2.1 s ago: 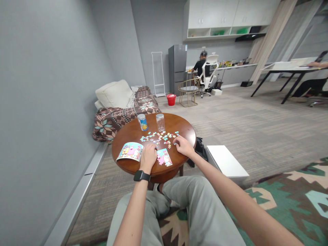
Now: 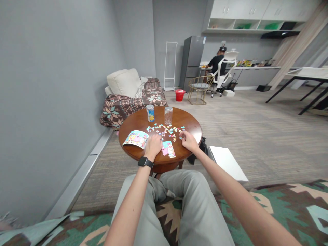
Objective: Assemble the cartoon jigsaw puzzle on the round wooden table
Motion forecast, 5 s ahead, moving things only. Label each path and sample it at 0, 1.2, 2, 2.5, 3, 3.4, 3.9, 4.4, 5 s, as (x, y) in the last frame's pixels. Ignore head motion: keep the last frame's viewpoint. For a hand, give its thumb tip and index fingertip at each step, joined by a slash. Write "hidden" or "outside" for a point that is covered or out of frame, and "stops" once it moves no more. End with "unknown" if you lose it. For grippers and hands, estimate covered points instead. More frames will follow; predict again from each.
right hand: (184, 140)/(180, 137) (182, 138)/(180, 137) (182, 138)/(180, 138) (181, 138)/(179, 139) (171, 131)/(168, 131) (160, 128)/(159, 129) (162, 132)/(158, 132) (183, 137)/(179, 133) (179, 139)/(175, 136)

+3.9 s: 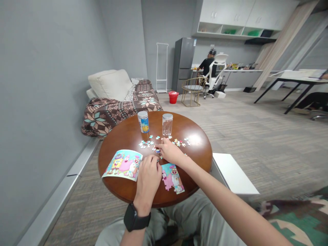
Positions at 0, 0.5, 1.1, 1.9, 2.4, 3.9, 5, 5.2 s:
small pink jigsaw piece: hidden hidden hidden hidden (172, 153) (171, 163) (172, 179) (173, 177)
left hand: (156, 163)/(159, 163) (163, 162)/(162, 154) (163, 162)/(161, 154) (162, 163)/(164, 156) (161, 163)/(160, 154) (158, 161)/(160, 158) (175, 197)/(174, 189) (175, 195)/(174, 189)
right hand: (161, 148)/(156, 148) (189, 154)/(183, 148) (185, 158)/(178, 154) (185, 157)/(181, 151) (178, 157)/(173, 156) (171, 163)/(171, 164) (175, 178)/(175, 179) (175, 176)/(175, 177)

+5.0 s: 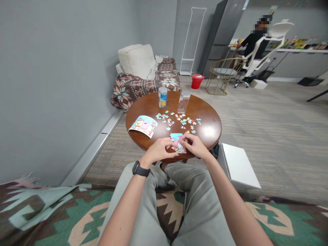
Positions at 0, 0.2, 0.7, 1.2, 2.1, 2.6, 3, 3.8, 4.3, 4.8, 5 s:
left hand: (177, 154)/(177, 149) (177, 153)/(177, 150) (178, 153)/(179, 149) (178, 153)/(178, 151) (174, 142)/(171, 149) (177, 141)/(174, 141) (172, 133)/(171, 133) (166, 130)/(170, 131) stops
right hand: (180, 142)/(180, 144) (180, 141)/(180, 143) (179, 141)/(179, 142) (179, 140)/(179, 141) (186, 133)/(185, 134) (185, 133)/(185, 134) (188, 131)/(187, 132) (187, 126)/(188, 121) (192, 130)/(188, 123) stops

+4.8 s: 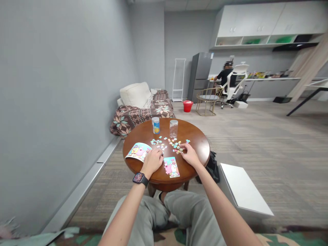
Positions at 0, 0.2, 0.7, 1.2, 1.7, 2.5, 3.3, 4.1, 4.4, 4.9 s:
left hand: (160, 156)/(163, 156) (160, 156)/(162, 156) (161, 156)/(163, 157) (161, 156)/(163, 156) (163, 157)/(165, 158) (172, 168)/(175, 163) (171, 164)/(170, 158) (166, 156)/(166, 158) stops
right hand: (183, 154)/(179, 148) (183, 153)/(180, 147) (185, 152)/(182, 147) (185, 153)/(181, 148) (184, 152)/(181, 146) (193, 150)/(191, 144) (183, 154)/(180, 150) (182, 150)/(183, 148) stops

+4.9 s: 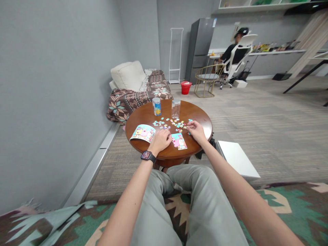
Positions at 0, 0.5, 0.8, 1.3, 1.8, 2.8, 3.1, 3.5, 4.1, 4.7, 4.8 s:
left hand: (170, 135)/(170, 138) (169, 135)/(169, 138) (165, 133)/(165, 133) (161, 133)/(160, 132) (160, 133)/(158, 132) (163, 133)/(164, 134) (166, 136)/(167, 137) stops
right hand: (186, 128)/(188, 126) (184, 129)/(183, 128) (184, 128)/(184, 127) (185, 129)/(183, 128) (188, 130)/(185, 129) (192, 128)/(188, 127) (192, 128)/(188, 128) (192, 128)/(188, 128) (192, 129)/(188, 128) (174, 124)/(175, 124) (175, 124)/(175, 125)

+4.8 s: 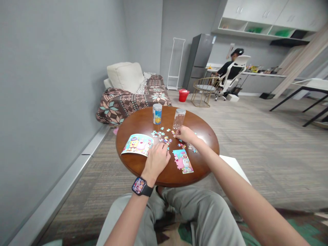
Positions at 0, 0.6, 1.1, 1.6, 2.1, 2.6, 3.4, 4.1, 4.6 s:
small colorful jigsaw piece: (175, 136) (176, 137) (172, 137) (170, 136) (174, 137) (178, 161) (179, 164) (179, 165) (178, 167)
left hand: (166, 151)/(167, 151) (165, 152)/(167, 151) (165, 152)/(167, 150) (164, 151)/(166, 151) (167, 150)/(168, 152) (180, 163)/(177, 163) (180, 167)/(180, 168) (179, 169)/(180, 172) (180, 172)/(183, 173)
right hand: (176, 137)/(176, 138) (177, 138)/(176, 139) (171, 138)/(175, 138) (172, 138)/(171, 137) (175, 140)/(173, 139) (180, 163)/(181, 162) (192, 150)/(189, 153) stops

